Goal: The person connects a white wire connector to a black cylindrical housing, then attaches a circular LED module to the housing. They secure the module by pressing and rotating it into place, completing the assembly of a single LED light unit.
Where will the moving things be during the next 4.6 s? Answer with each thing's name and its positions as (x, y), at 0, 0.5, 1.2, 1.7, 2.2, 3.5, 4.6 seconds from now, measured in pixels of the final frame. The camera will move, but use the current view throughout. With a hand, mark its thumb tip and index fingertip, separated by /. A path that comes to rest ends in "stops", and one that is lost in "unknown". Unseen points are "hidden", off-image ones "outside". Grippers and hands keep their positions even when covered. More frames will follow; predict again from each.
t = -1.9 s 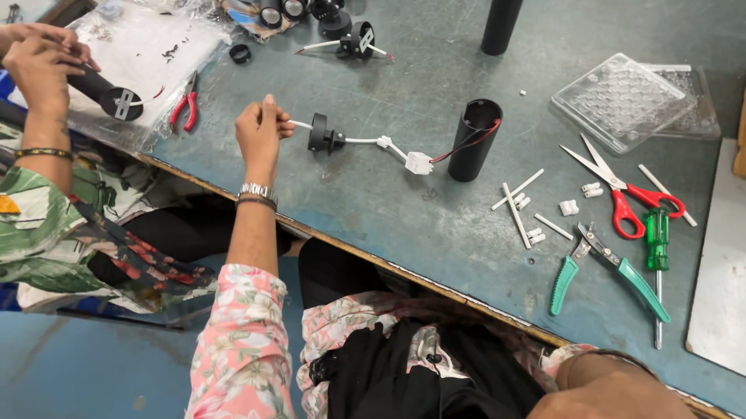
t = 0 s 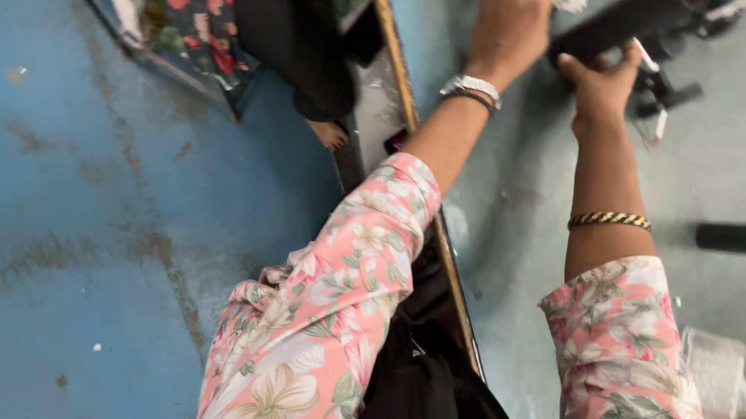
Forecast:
black tube housing with wired mount and white connector: (612, 29) hidden hidden hidden (724, 108) stops
black cylindrical LED lamp with reflector: hidden hidden hidden hidden hidden (570, 103) outside
right hand: (558, 54)/(625, 17) (541, 362)/(557, 306) (454, 390)/(453, 372) (547, 401)/(554, 383) (668, 264)/(694, 249) (470, 339)/(482, 323) (532, 411)/(618, 401)

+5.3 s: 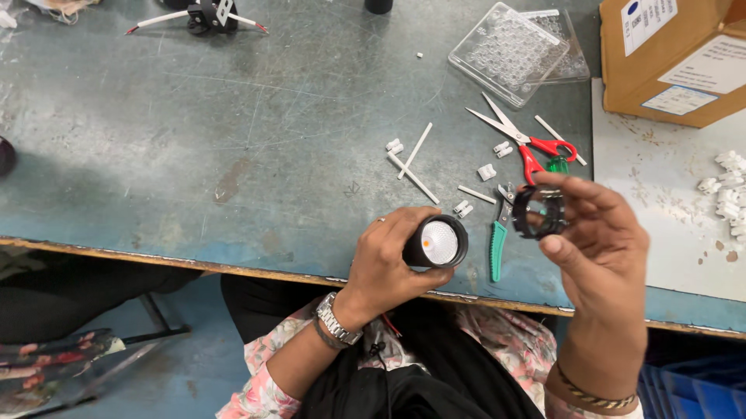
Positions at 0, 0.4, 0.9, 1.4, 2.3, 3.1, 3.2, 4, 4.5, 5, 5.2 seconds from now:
black cylindrical LED lamp with reflector: (435, 242) (411, 246) (422, 255) (425, 279) (418, 274) (433, 266) (432, 267) (422, 267) (430, 263) stops
black retaining ring: (540, 212) (502, 227) (489, 234) (463, 213) (451, 212) (522, 207) (525, 214) (470, 262) (457, 261) (445, 260) (443, 260)
left hand: (447, 266)/(436, 216) (423, 277)/(427, 219) (418, 289)/(434, 233) (400, 312)/(444, 269) (432, 311)/(405, 288) (446, 300)/(439, 279) (446, 300)/(440, 279) (462, 288)/(425, 243) (460, 288)/(419, 238) (448, 291)/(409, 241) (447, 289)/(408, 239)
right hand: (544, 240)/(567, 187) (512, 253)/(518, 213) (499, 265)/(504, 222) (480, 237)/(481, 193) (456, 233)/(481, 200) (537, 233)/(550, 187) (538, 244)/(552, 195) (487, 297)/(460, 239) (461, 293)/(438, 232) (445, 298)/(430, 230) (442, 297)/(429, 230)

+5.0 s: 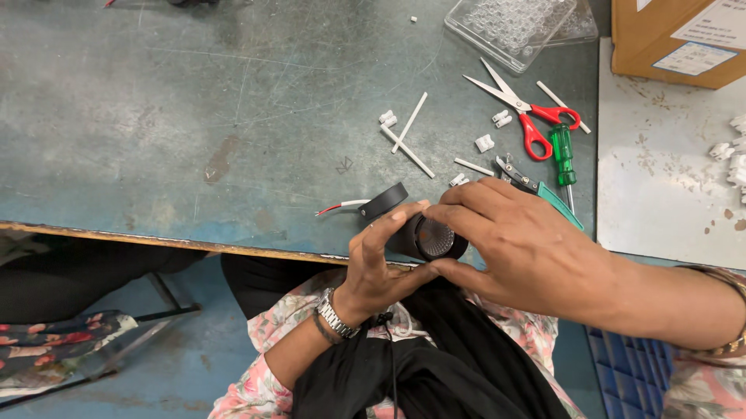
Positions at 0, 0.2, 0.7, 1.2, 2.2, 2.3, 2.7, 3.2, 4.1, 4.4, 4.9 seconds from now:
black cylindrical LED lamp with reflector: (423, 235) (422, 235) (423, 231) (425, 234) (428, 242) (427, 241) (412, 233) (391, 237) (421, 246) (418, 239) (376, 216)
black retaining ring: (438, 235) (437, 235) (439, 231) (437, 234) (439, 243) (439, 241) (424, 238) (394, 242) (438, 257) (426, 249) (376, 216)
left hand: (445, 266)/(402, 216) (443, 264)/(401, 215) (448, 260)/(407, 215) (445, 263)/(408, 218) (441, 266)/(430, 245) (445, 269)/(429, 243) (416, 270)/(428, 236) (410, 266)/(399, 235) (439, 265)/(434, 246) (434, 267)/(425, 241) (394, 247)/(370, 199)
right hand: (439, 273)/(423, 205) (436, 272)/(422, 205) (441, 268)/(429, 204) (438, 269)/(423, 204) (445, 282)/(429, 225) (438, 279)/(425, 222) (421, 271)/(417, 208) (401, 276)/(397, 215) (435, 240)/(438, 230) (424, 230)/(426, 222) (412, 224)/(385, 179)

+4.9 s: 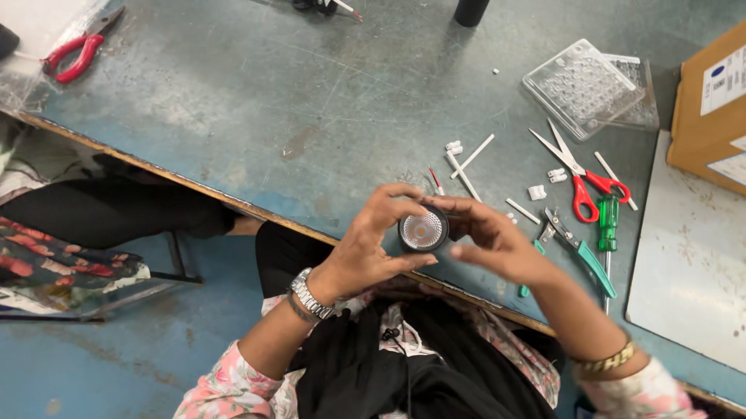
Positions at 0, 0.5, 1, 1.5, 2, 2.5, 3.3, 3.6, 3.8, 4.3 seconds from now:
black cylindrical LED lamp with reflector: (422, 229) (413, 214) (412, 219) (410, 232) (413, 233) (412, 235) (408, 240) (413, 255) (415, 253) (423, 238)
black retaining ring: (422, 229) (413, 212) (413, 219) (413, 232) (416, 233) (414, 235) (410, 240) (415, 255) (417, 253) (431, 237)
left hand: (432, 262)/(425, 211) (396, 241)/(416, 180) (429, 252)/(414, 216) (429, 264)/(417, 238) (429, 263)/(417, 234) (430, 261)/(419, 235) (429, 262)/(413, 256) (419, 268)/(416, 270) (423, 265)/(418, 268) (439, 267)/(424, 207)
right hand: (452, 247)/(437, 199) (406, 250)/(433, 146) (386, 248)/(412, 185) (434, 232)/(411, 212) (435, 220)/(427, 196) (432, 223)/(421, 217) (429, 225)/(416, 217) (432, 253)/(422, 236) (433, 252)/(426, 236) (436, 250)/(431, 210)

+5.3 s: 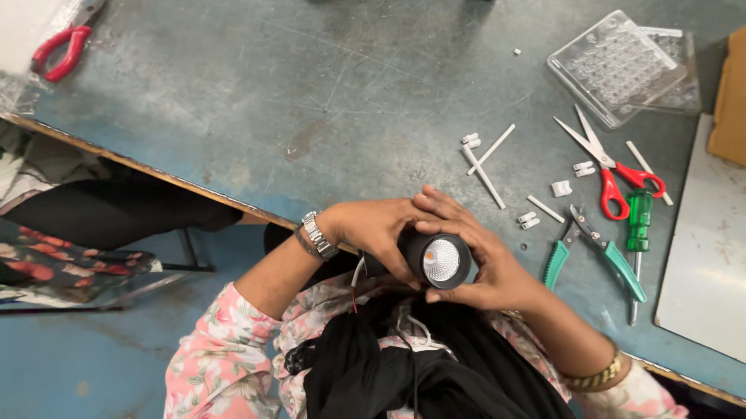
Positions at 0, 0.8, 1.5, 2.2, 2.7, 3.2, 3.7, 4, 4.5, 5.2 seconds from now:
black cylindrical LED lamp with reflector: (438, 257) (454, 235) (461, 246) (477, 241) (484, 244) (463, 231) (460, 231) (451, 229) (437, 216) (441, 342)
black retaining ring: (444, 261) (456, 235) (466, 248) (486, 242) (490, 244) (468, 233) (467, 233) (458, 232) (438, 217) (464, 341)
left hand: (412, 287)/(452, 248) (485, 287)/(461, 230) (482, 276)/(457, 249) (498, 268)/(477, 245) (491, 255)/(482, 253) (460, 268)/(460, 240) (459, 253)/(463, 237) (449, 248)/(451, 240) (458, 238)/(432, 196) (425, 378)/(440, 318)
right hand: (428, 303)/(416, 226) (426, 246)/(449, 203) (471, 231)/(464, 226) (483, 225)/(491, 229) (473, 244)/(496, 221) (468, 209)/(465, 185) (459, 220)/(463, 218) (444, 218)/(458, 216) (455, 199)/(448, 181) (516, 384)/(469, 309)

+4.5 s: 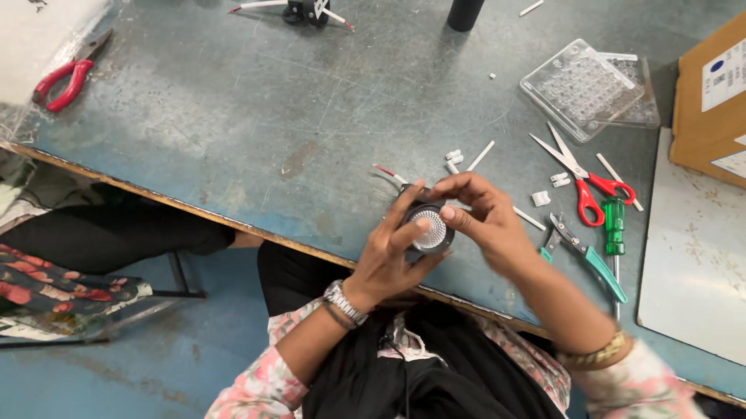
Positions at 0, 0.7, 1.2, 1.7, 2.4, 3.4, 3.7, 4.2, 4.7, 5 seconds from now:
black cylindrical LED lamp with reflector: (427, 228) (436, 352) (420, 381) (399, 333) (425, 382) (417, 370) (424, 377) (427, 395) (425, 379) (424, 378)
black retaining ring: (428, 229) (458, 350) (426, 381) (403, 328) (426, 397) (416, 368) (424, 377) (427, 395) (425, 379) (424, 378)
left hand: (447, 249)/(420, 208) (422, 389)/(434, 328) (425, 405)/(421, 356) (392, 370)/(376, 313) (408, 412)/(418, 394) (419, 398)/(422, 364) (425, 408)/(428, 382) outside/(429, 397) (418, 404)/(429, 381) (415, 397)/(423, 390)
right hand: (442, 211)/(435, 195) (509, 384)/(461, 314) (441, 370)/(413, 343) (395, 365)/(398, 308) (415, 384)/(430, 370) (405, 391)/(418, 348) (441, 365)/(428, 358) (433, 381)/(436, 378) (430, 366)/(431, 367) (427, 365)/(429, 367)

